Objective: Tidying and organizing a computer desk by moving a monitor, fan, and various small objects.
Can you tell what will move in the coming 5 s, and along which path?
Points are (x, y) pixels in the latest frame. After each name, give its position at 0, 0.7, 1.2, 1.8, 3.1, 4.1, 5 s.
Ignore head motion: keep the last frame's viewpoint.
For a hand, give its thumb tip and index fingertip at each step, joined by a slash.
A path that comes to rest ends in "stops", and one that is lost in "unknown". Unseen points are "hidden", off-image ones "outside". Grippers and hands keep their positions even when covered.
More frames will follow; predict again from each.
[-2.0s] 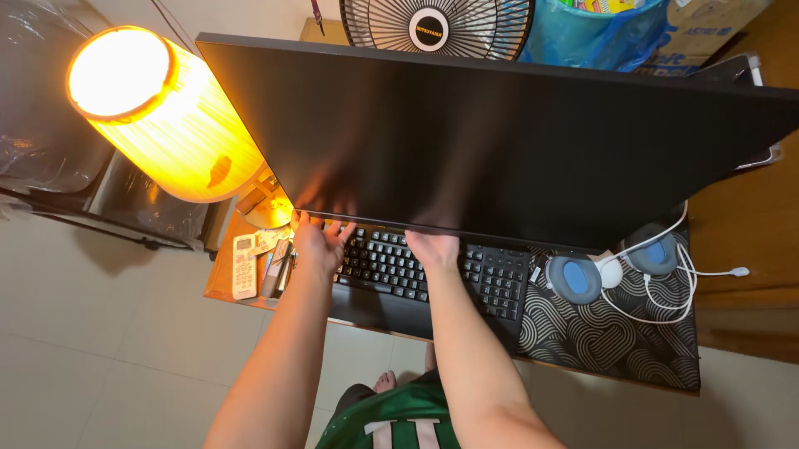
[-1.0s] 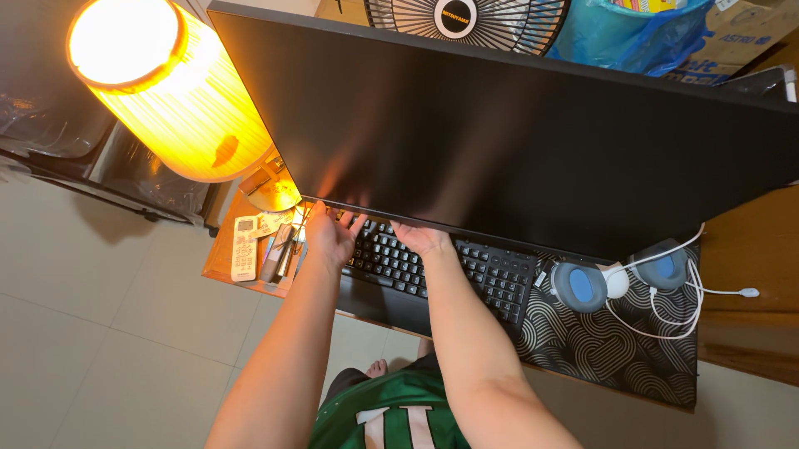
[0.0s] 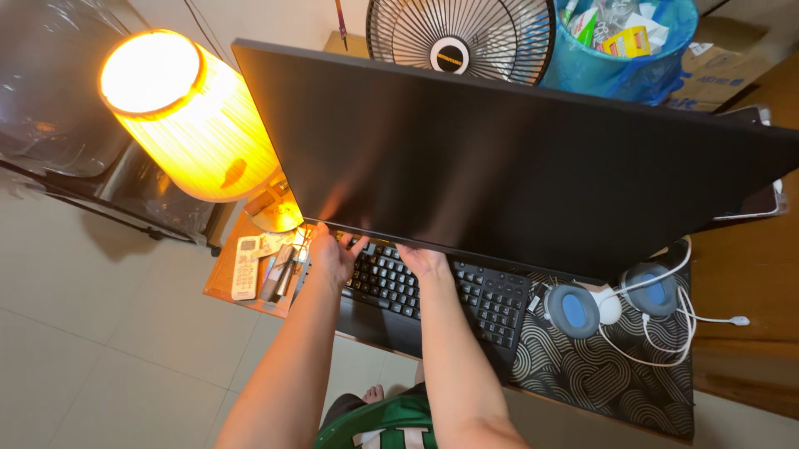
black computer monitor: (487, 168) (487, 168) (487, 168) (487, 168) (508, 173) (485, 172) (468, 174)
left hand: (320, 223)/(332, 214) (312, 208)/(318, 203) (306, 221)/(319, 212) (302, 223)/(313, 213) (298, 192)/(314, 190) (293, 174)/(323, 172) (273, 167)/(292, 161)
right hand: (427, 213)/(416, 207) (420, 204)/(409, 197) (414, 209)/(402, 204) (409, 212)/(396, 209) (538, 281)/(549, 299) (716, 226)/(690, 198) (719, 244)/(709, 207)

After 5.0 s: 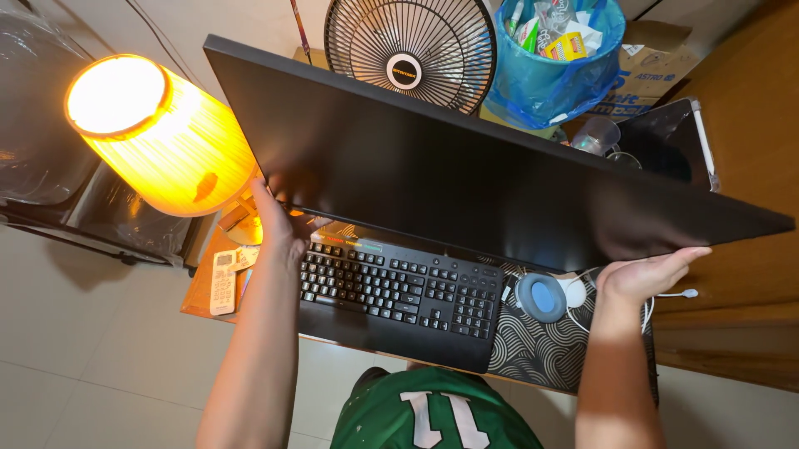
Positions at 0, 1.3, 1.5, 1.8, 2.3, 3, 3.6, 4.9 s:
black computer monitor: (456, 181) (495, 104) (473, 107) (278, 225) outside outside outside outside
left hand: (260, 176)/(280, 172) (96, 113)/(184, 94) outside/(126, 111) outside outside outside outside outside
right hand: (705, 253)/(694, 217) (737, 238)/(716, 199) (782, 235)/(764, 173) (789, 331)/(751, 210) outside/(227, 407) outside outside outside

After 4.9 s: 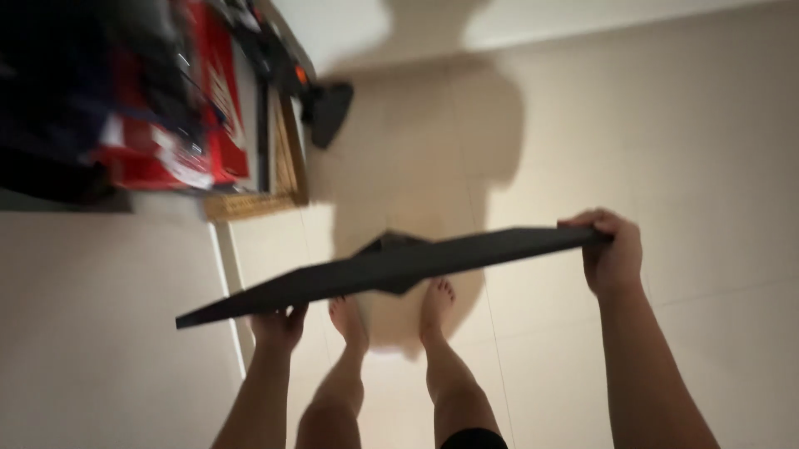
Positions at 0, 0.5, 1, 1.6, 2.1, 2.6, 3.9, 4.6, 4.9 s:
black computer monitor: (397, 267) (399, 259) (387, 241) (423, 161) (423, 161) hidden hidden hidden hidden
left hand: (258, 294)/(274, 288) (288, 274)/(302, 267) (280, 292)/(286, 303) (381, 217)/(379, 204) (596, 220)/(616, 205) outside outside outside outside
right hand: (602, 235)/(583, 233) (572, 242)/(552, 239) (542, 232)/(525, 232) (615, 221)/(595, 216) (674, 377)/(666, 365) outside outside outside outside

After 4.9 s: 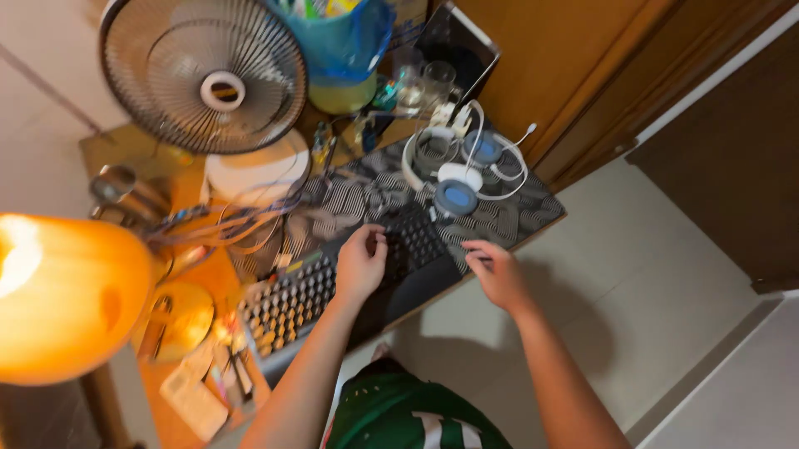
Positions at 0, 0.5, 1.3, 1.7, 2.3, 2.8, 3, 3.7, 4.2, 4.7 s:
white charger with white cable: (461, 121) (461, 121) (461, 121) (461, 121) (461, 121) (461, 121) (461, 121) (461, 121) (461, 121) (428, 142)
left hand: (382, 236)/(381, 230) (415, 200)/(406, 209) (367, 172)/(389, 181) (357, 172)/(388, 170) (376, 151)/(394, 158) (435, 178)/(434, 176) (435, 198)/(437, 196) (434, 192)/(431, 182) (447, 192)/(440, 171) (460, 192)/(437, 163)
right hand: (470, 257)/(464, 244) (483, 222)/(469, 212) (434, 166)/(430, 172) (425, 150)/(418, 166) (462, 138)/(453, 142) (464, 162)/(461, 157) (466, 165)/(462, 161) (474, 179)/(469, 176) (469, 182)/(468, 176) (456, 204)/(459, 203)

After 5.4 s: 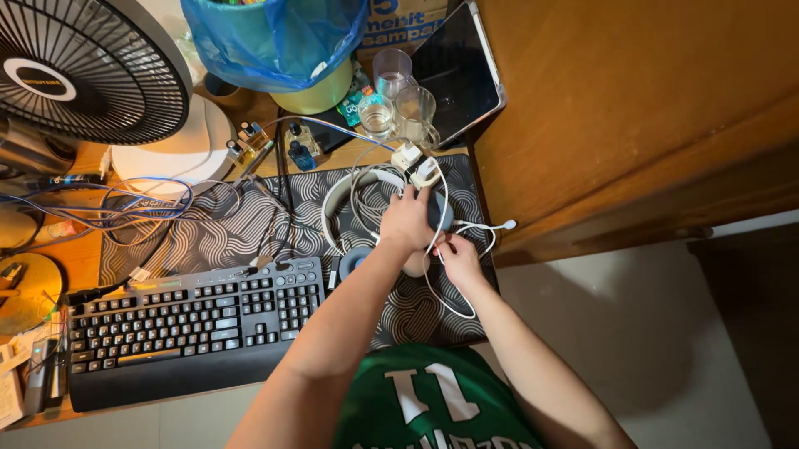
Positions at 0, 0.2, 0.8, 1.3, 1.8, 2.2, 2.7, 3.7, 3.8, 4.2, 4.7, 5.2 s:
white computer mouse: (416, 264) (416, 264) (416, 264) (416, 264) (395, 274) (387, 278) (397, 258) (403, 285) (403, 284) (420, 292) stops
white charger with white cable: (427, 171) (424, 168) (419, 169) (432, 193) (424, 206) (424, 206) (424, 206) (424, 206) (424, 206) (424, 206) (424, 206) (440, 189)
coiled grey cable: (373, 197) (373, 197) (373, 197) (373, 197) (373, 197) (373, 197) (373, 197) (373, 197) (373, 197) (373, 197) (373, 197) (401, 221)
left hand: (439, 243)/(425, 189) (439, 238)/(423, 186) (429, 238)/(417, 192) (342, 236)/(333, 220) (338, 254)/(328, 234) (357, 253)/(363, 245) (372, 260)/(369, 254) (352, 238)/(347, 234) (358, 235)/(351, 232) (364, 206)/(355, 208) (368, 203)/(366, 183) (385, 222)/(374, 200)
right hand: (438, 243)/(432, 245) (437, 239)/(432, 240) (425, 251)/(426, 249) (433, 245)/(434, 239) (403, 282)/(394, 263) (401, 291)/(389, 247) (407, 255)/(399, 237) (405, 304)/(408, 255) (401, 292)/(412, 262) (447, 224)/(452, 225) (440, 216)/(449, 205) (428, 200)/(444, 176)

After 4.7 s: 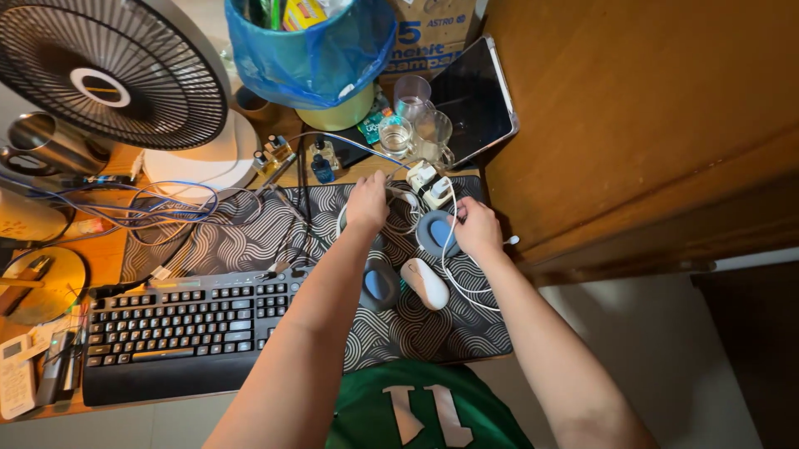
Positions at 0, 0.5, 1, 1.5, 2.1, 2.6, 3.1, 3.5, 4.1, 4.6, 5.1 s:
white charger with white cable: (439, 190) (448, 184) (453, 183) (456, 191) (458, 190) (414, 211) (365, 242) stops
coiled grey cable: (399, 210) (409, 209) (410, 211) (406, 211) (398, 210) (393, 217) (388, 220) (387, 208) (398, 228) (375, 227) (372, 227)
small white charger plug: (421, 175) (421, 175) (421, 175) (421, 175) (421, 175) (421, 175) (421, 175) (419, 165) (424, 175) (429, 244) (425, 266)
cream power strip with black band: (429, 186) (429, 186) (429, 186) (429, 186) (429, 186) (429, 186) (429, 186) (429, 186) (410, 182) (406, 171) (419, 170)
left hand: (381, 203)/(379, 185) (396, 222)/(387, 200) (384, 210)/(378, 211) (391, 191)/(394, 197) (374, 177)/(381, 195) (377, 186)/(383, 203) (374, 195)/(388, 211) (380, 201)/(396, 213) (394, 212)/(412, 219) (382, 197)/(382, 200) (365, 205)/(367, 200)
right hand: (449, 217)/(458, 207) (439, 202)/(454, 180) (444, 197)/(462, 182) (450, 202)/(467, 189) (453, 194)/(474, 186) (427, 221)/(439, 197) (432, 197)/(441, 191) (429, 176)/(444, 168) (429, 179)/(438, 176) (424, 232)/(433, 242) (418, 188)/(440, 171)

